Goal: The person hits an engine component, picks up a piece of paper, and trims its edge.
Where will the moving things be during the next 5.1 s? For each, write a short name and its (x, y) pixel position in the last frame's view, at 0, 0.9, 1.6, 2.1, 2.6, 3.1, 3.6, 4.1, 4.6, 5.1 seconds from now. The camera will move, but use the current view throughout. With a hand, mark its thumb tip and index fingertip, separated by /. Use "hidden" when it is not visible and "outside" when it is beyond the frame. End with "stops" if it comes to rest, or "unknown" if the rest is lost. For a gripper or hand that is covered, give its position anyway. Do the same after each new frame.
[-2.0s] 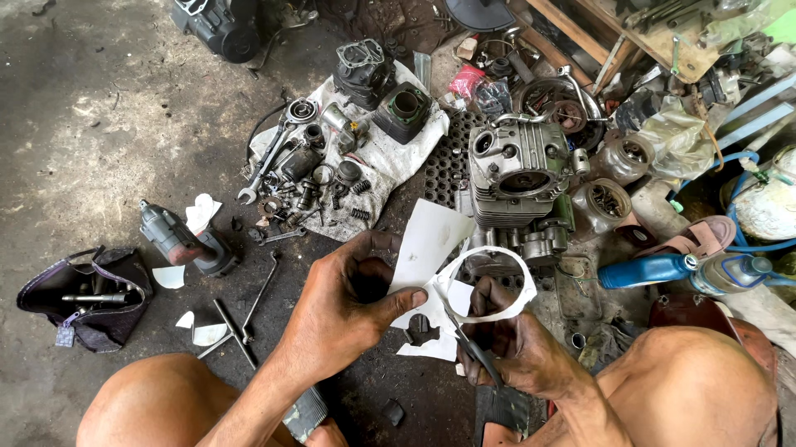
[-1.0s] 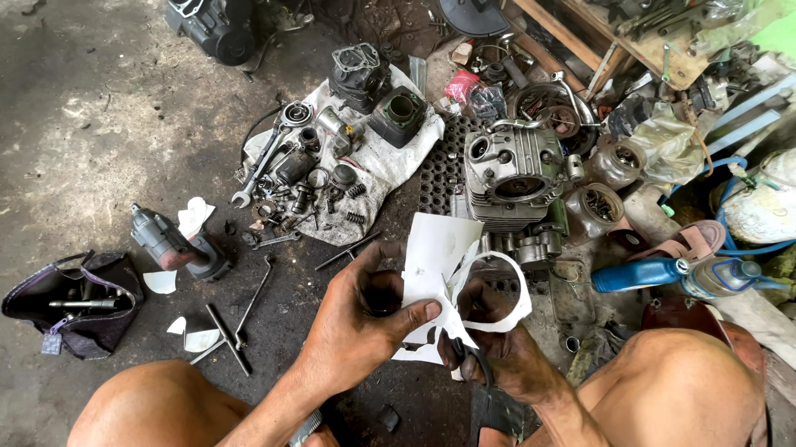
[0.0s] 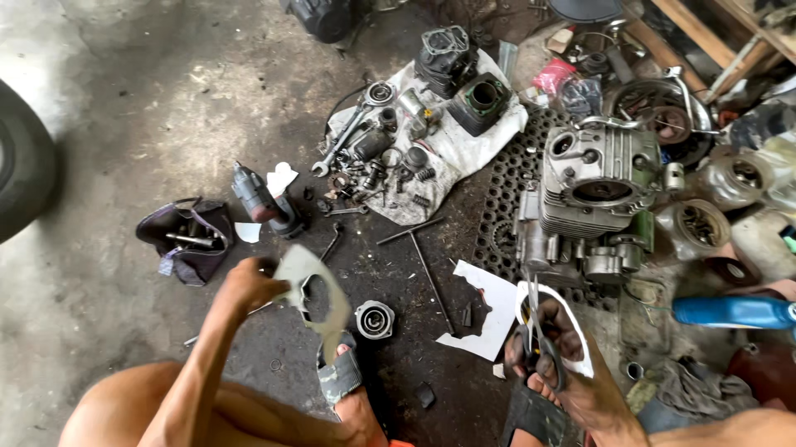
black-handled scissors: (536, 333) (536, 347) (568, 283) (566, 279) (545, 292) (539, 306) (500, 329) stops
white paper gasket ring: (555, 328) (496, 284) (499, 306) (477, 283) (486, 282) (461, 268) (469, 274) (466, 277) stops
white paper sheet with cut-out hole: (313, 296) (260, 264) stops
left hand: (294, 287)/(291, 274) (466, 282)/(459, 272) (509, 336)/(492, 311) (506, 324)/(499, 307) (501, 299)/(500, 304) (490, 297)/(489, 295) (496, 302)/(496, 301) (496, 305)/(494, 302) (495, 306)/(495, 305) (470, 273)/(467, 259)
right hand: (541, 363)/(530, 327) (556, 396)/(534, 318) (543, 306)/(562, 273) (547, 305)/(552, 274) (525, 314)/(542, 282) (525, 329)/(526, 293) (483, 353)/(490, 321) (484, 353)/(489, 320) (484, 354)/(486, 321) (482, 353)/(494, 325)

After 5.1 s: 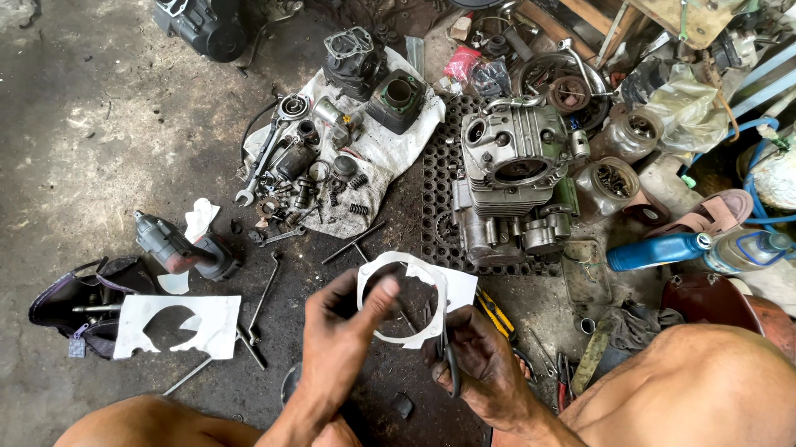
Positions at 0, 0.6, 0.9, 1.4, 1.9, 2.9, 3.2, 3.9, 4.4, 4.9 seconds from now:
black-handled scissors: (446, 340) (440, 341) (443, 342) (440, 342) (443, 341) (448, 347) (448, 349) (445, 350) (445, 354) (443, 362)
white paper gasket ring: (402, 299) (392, 307) (395, 310) (390, 311) (391, 310) (388, 320) (386, 322) (383, 331) (382, 334) (378, 343)
left hand: (400, 292)/(399, 273) (373, 270)/(380, 269) (377, 276)/(384, 274) (371, 272)/(381, 275) (374, 271)/(383, 281) (382, 278)/(389, 286) (379, 278)/(385, 292) (383, 283)/(387, 302) (388, 289)/(389, 310) (391, 295)/(386, 320)
right hand: (432, 369)/(441, 335) (426, 376)/(432, 342) (429, 375)/(435, 342) (429, 373)/(437, 345) (434, 372)/(440, 344) (440, 375)/(436, 342) (440, 377)/(438, 345) (440, 385)/(438, 351) (438, 390)/(438, 359) (437, 394)/(437, 363)

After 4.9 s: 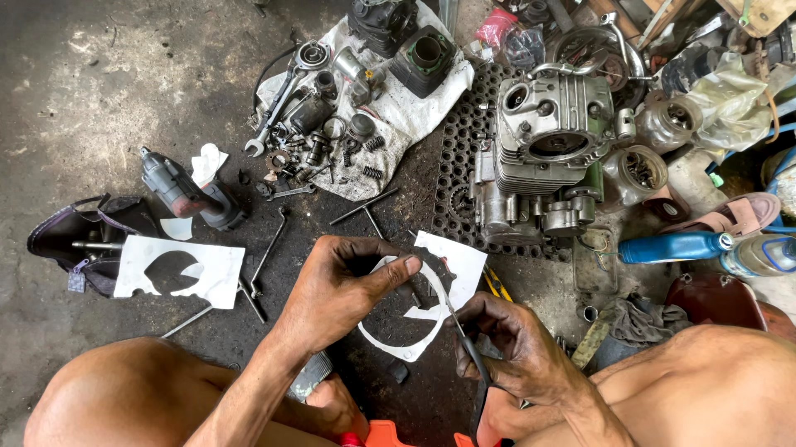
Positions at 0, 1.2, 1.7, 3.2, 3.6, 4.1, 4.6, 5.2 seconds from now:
white paper gasket ring: (400, 307) (408, 294) (406, 301) (393, 314) (387, 317) (387, 322) (395, 330) (401, 331)
left hand: (419, 258)/(410, 284) (413, 246)/(417, 259) (414, 251)/(412, 273) (408, 272)/(410, 285) (406, 282)/(421, 280) (410, 285)/(424, 287) (418, 288)/(425, 301) (426, 287)/(414, 312)

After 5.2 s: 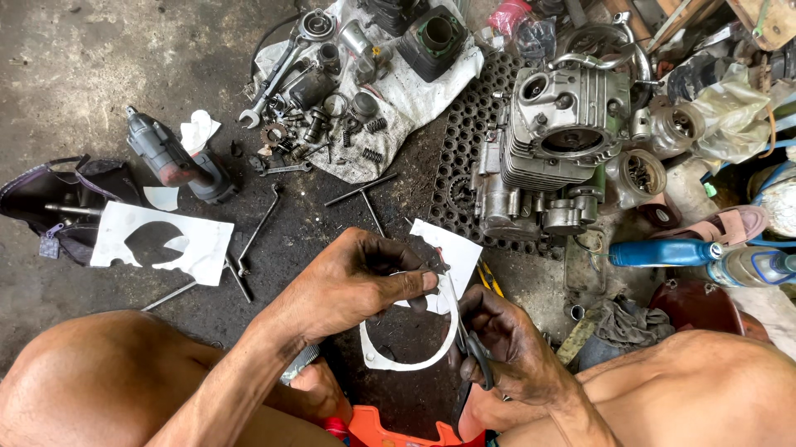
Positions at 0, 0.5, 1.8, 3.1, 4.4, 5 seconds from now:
black-handled scissors: (464, 333) (478, 336) (486, 325) (482, 327) (480, 327) (473, 334)
white paper gasket ring: (408, 322) (421, 324) (433, 320) (430, 329) (426, 326) (410, 333)
left hand: (438, 278)/(422, 303) (445, 278)/(434, 299) (448, 266)/(441, 282) (448, 272)/(445, 290) (449, 277)/(440, 296) (436, 287)/(429, 308)
right hand: (456, 367)/(455, 330) (489, 368)/(464, 321) (486, 350)/(463, 312) (481, 354)/(466, 319) (492, 356)/(462, 320) (489, 366)/(462, 335)

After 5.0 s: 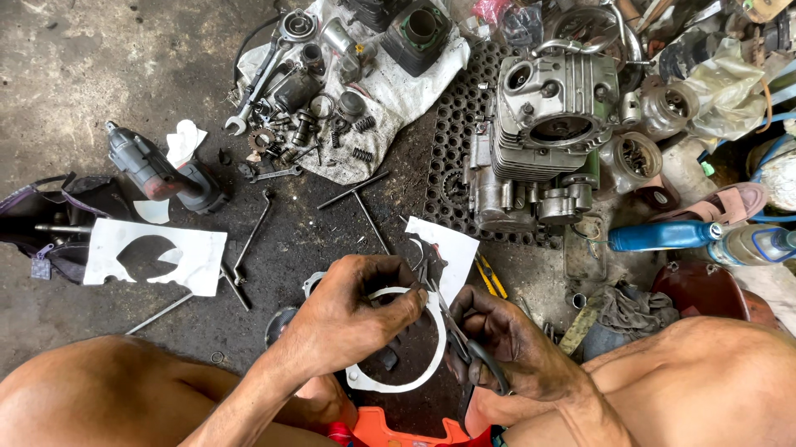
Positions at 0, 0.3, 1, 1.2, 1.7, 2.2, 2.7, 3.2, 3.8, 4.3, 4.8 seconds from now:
black-handled scissors: (460, 338) (461, 340) (494, 281) (511, 266) (512, 262) (496, 271) (511, 260) (518, 267) (527, 267) (525, 265) (498, 273)
white paper gasket ring: (397, 340) (394, 342) (429, 310) (446, 274) (435, 290) (419, 301) (429, 272) (443, 271) (450, 274) (448, 273) (441, 297)
left hand: (421, 291)/(415, 313) (415, 300)/(407, 320) (393, 217)/(421, 261) (418, 258)/(418, 256) (418, 261)/(403, 295) (407, 256)/(414, 290) (393, 230)/(386, 281) (408, 262)/(408, 255) (416, 262)/(416, 251) (414, 263)/(416, 257) (470, 293)/(455, 252)
right hand: (476, 372)/(451, 338) (467, 373)/(454, 339) (464, 316)/(479, 255) (482, 288)/(511, 254) (493, 292)/(506, 249) (476, 301)/(487, 255) (485, 289)/(501, 244) (492, 294)/(507, 253) (499, 290)/(516, 253) (502, 288)/(511, 254) (471, 310)/(481, 270)

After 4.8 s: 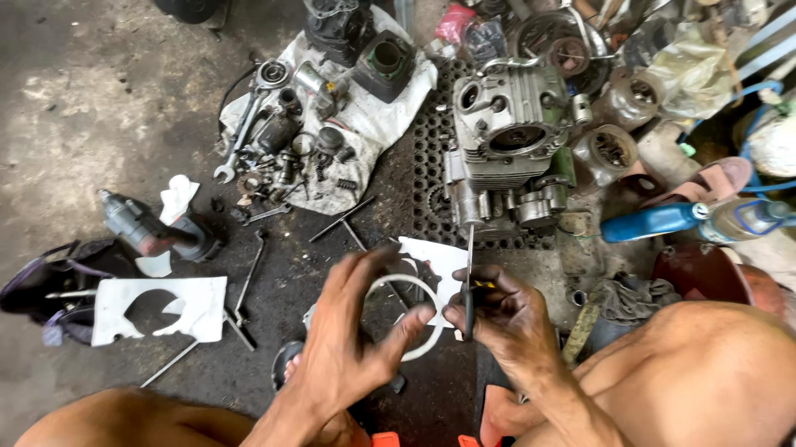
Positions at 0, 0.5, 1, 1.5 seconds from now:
black-handled scissors: (469, 286) (493, 263) (471, 284) (479, 282)
white paper gasket ring: (402, 318) (415, 312) (407, 318) (407, 277)
left hand: (426, 311)/(413, 273) (412, 303)/(424, 298) (411, 290)/(416, 295) (423, 302)/(419, 288)
right hand: (446, 325)/(454, 284) (479, 290)/(482, 267) (448, 330)/(450, 294) (462, 307)/(472, 272)

